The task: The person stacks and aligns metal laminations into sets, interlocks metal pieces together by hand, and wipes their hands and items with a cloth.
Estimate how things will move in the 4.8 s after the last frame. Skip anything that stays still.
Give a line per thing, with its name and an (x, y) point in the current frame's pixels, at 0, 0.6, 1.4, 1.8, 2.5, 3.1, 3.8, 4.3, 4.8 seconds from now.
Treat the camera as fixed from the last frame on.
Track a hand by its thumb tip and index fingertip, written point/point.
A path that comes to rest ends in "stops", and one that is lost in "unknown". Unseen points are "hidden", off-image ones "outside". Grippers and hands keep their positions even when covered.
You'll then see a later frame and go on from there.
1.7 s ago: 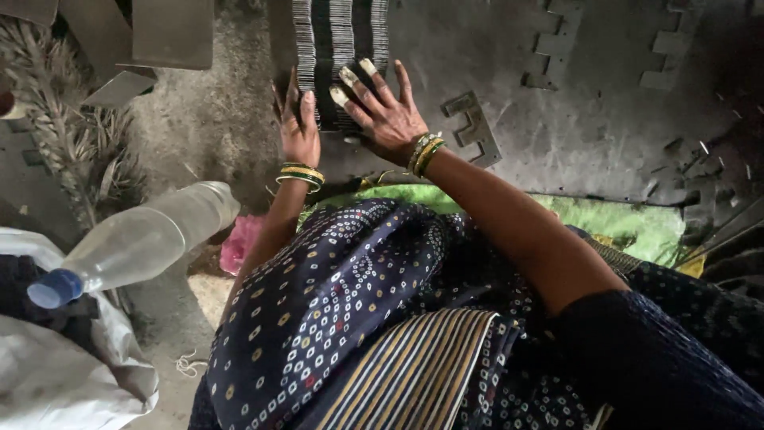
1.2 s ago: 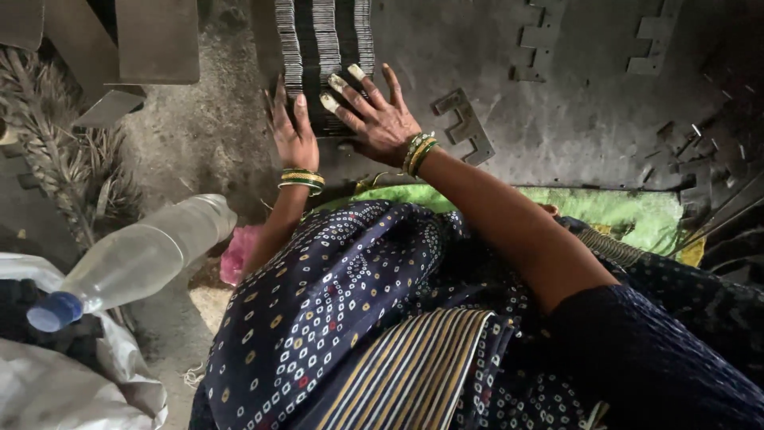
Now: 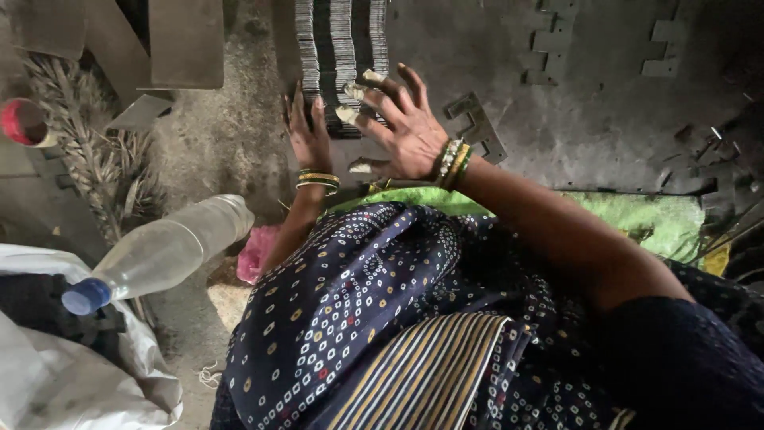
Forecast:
left hand: (318, 101)/(301, 84) (473, 21)/outside (690, 28)/outside (694, 19)/outside (723, 35)/outside (721, 49)/outside (722, 51)/outside (719, 56)/outside (753, 12)/outside
right hand: (358, 170)/(353, 117) (488, 156)/(477, 114) (573, 113)/(599, 77) (566, 101)/(597, 61) (577, 100)/(612, 65) (578, 112)/(610, 71) (577, 119)/(608, 73) (573, 117)/(606, 68) (572, 101)/(615, 52)

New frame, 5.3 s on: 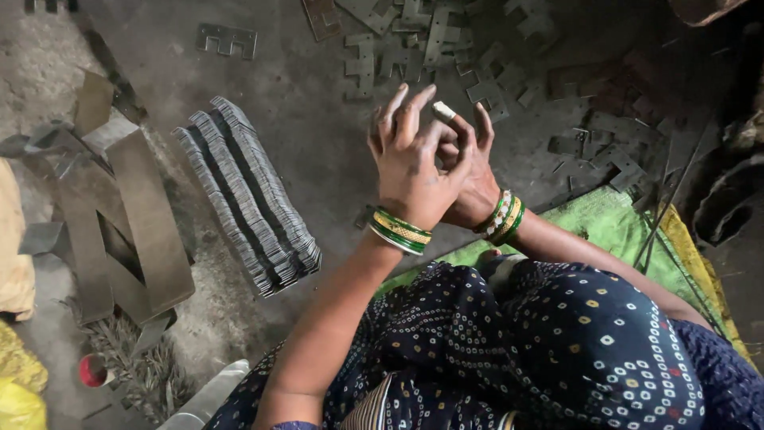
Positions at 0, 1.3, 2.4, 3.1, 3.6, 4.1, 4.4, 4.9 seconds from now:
left hand: (469, 142)/(447, 142) (463, 147)/(448, 151) (456, 142)/(443, 146) (350, 103)/(346, 105) (361, 105)/(355, 107) (347, 113)/(314, 67) (385, 150)/(348, 90) (388, 163)/(370, 122)
right hand: (409, 195)/(400, 152) (404, 196)/(401, 149) (403, 204)/(400, 150) (401, 204)/(400, 182) (406, 202)/(405, 178) (433, 206)/(431, 152) (489, 217)/(494, 169) outside

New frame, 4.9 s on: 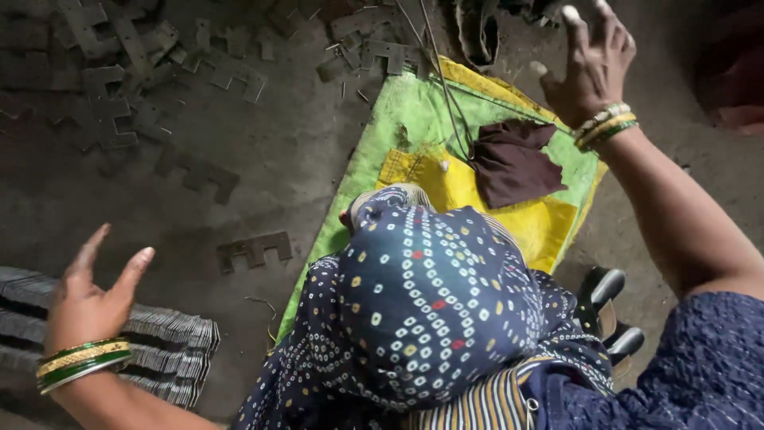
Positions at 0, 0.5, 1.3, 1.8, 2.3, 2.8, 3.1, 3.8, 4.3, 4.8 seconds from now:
maroon cloth rag: (516, 162) (516, 162) (479, 81) outside outside hidden outside outside (94, 346) (74, 345)
left hand: (150, 255)/(99, 231) (157, 284)/(108, 261) (140, 228)/(73, 203) (118, 174)/outside outside outside outside (51, 330)/(30, 282) (90, 325)/(64, 291) (85, 339)/(68, 295)
right hand: (539, 76)/(571, 25) (522, 91)/(546, 47) (494, 64)/(486, 20) outside unknown

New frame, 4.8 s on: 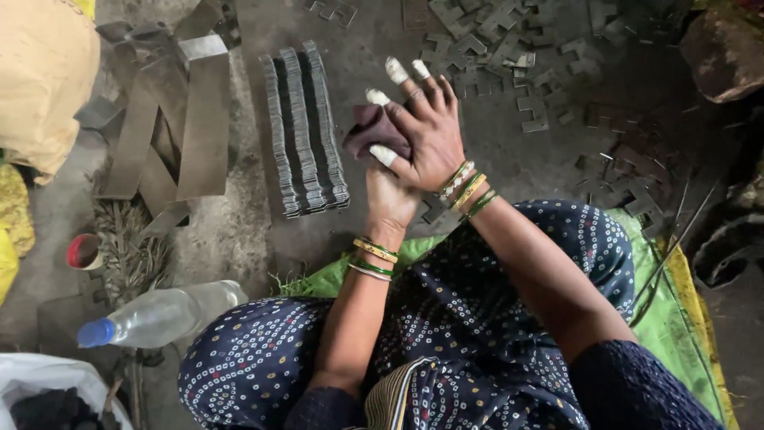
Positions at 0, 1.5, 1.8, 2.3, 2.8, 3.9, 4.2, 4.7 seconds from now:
maroon cloth rag: (371, 131) (351, 139) (361, 129) (407, 138) (390, 147) (415, 116) (424, 119) (426, 121)
left hand: (377, 137)/(401, 113) (333, 83)/(329, 82) (354, 81)/(354, 72) (402, 128)/(383, 109) (394, 115)/(381, 95) (413, 151)/(443, 104) (424, 153)/(447, 113) (428, 155)/(449, 119)
right hand: (376, 151)/(382, 99) (407, 169)/(394, 149) (446, 150)/(441, 126) (434, 130)/(438, 122) (436, 158)/(424, 129) (426, 191)/(413, 176) stops

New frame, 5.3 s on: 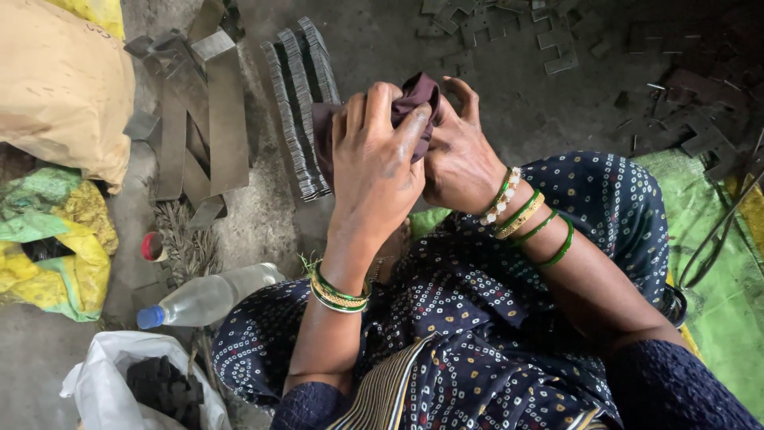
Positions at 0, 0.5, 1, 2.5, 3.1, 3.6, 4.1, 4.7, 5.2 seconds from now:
maroon cloth rag: (412, 107) (411, 109) (412, 110) (394, 118) (397, 115) (394, 118) (382, 110) (383, 110) (391, 112)
left hand: (413, 149)/(427, 107) (416, 148)/(429, 112) (413, 149)/(434, 113) (387, 153)/(413, 113) (392, 150)/(416, 111) (381, 159)/(411, 114) (375, 150)/(399, 108) (377, 147)/(399, 109) (386, 149)/(406, 114)
right hand: (415, 180)/(395, 154) (411, 180)/(394, 150) (417, 176)/(406, 154) (412, 186)/(385, 170) (417, 191)/(391, 174) (414, 188)/(381, 175) (416, 191)/(390, 176) stops

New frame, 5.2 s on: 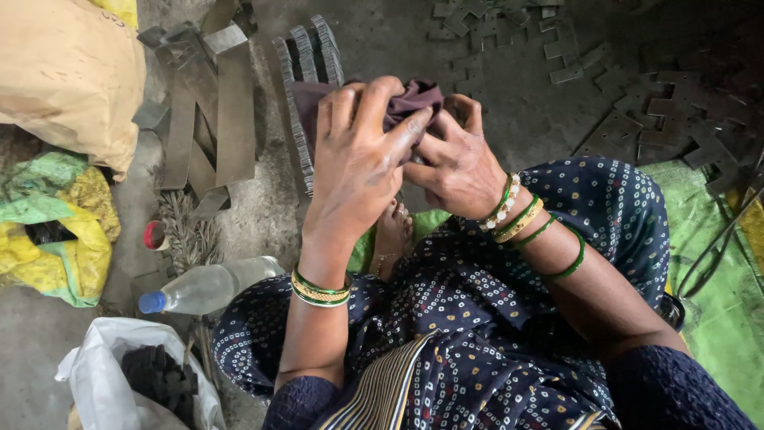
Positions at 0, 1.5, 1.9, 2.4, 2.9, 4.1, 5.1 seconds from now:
maroon cloth rag: (406, 107) (376, 148) (380, 147) (384, 144) (377, 149) (381, 125) (374, 159)
left hand: (400, 143)/(423, 109) (364, 123)/(357, 88) (372, 130)/(383, 84) (384, 130)/(399, 94) (353, 113)/(378, 88) (366, 130)/(391, 96) (354, 127)/(350, 105)
right hand: (425, 185)/(404, 170) (422, 177)/(400, 171) (420, 178)/(401, 172) (423, 179)/(397, 170) (424, 178)/(399, 173) (420, 180)/(398, 173) (415, 173)/(420, 181)

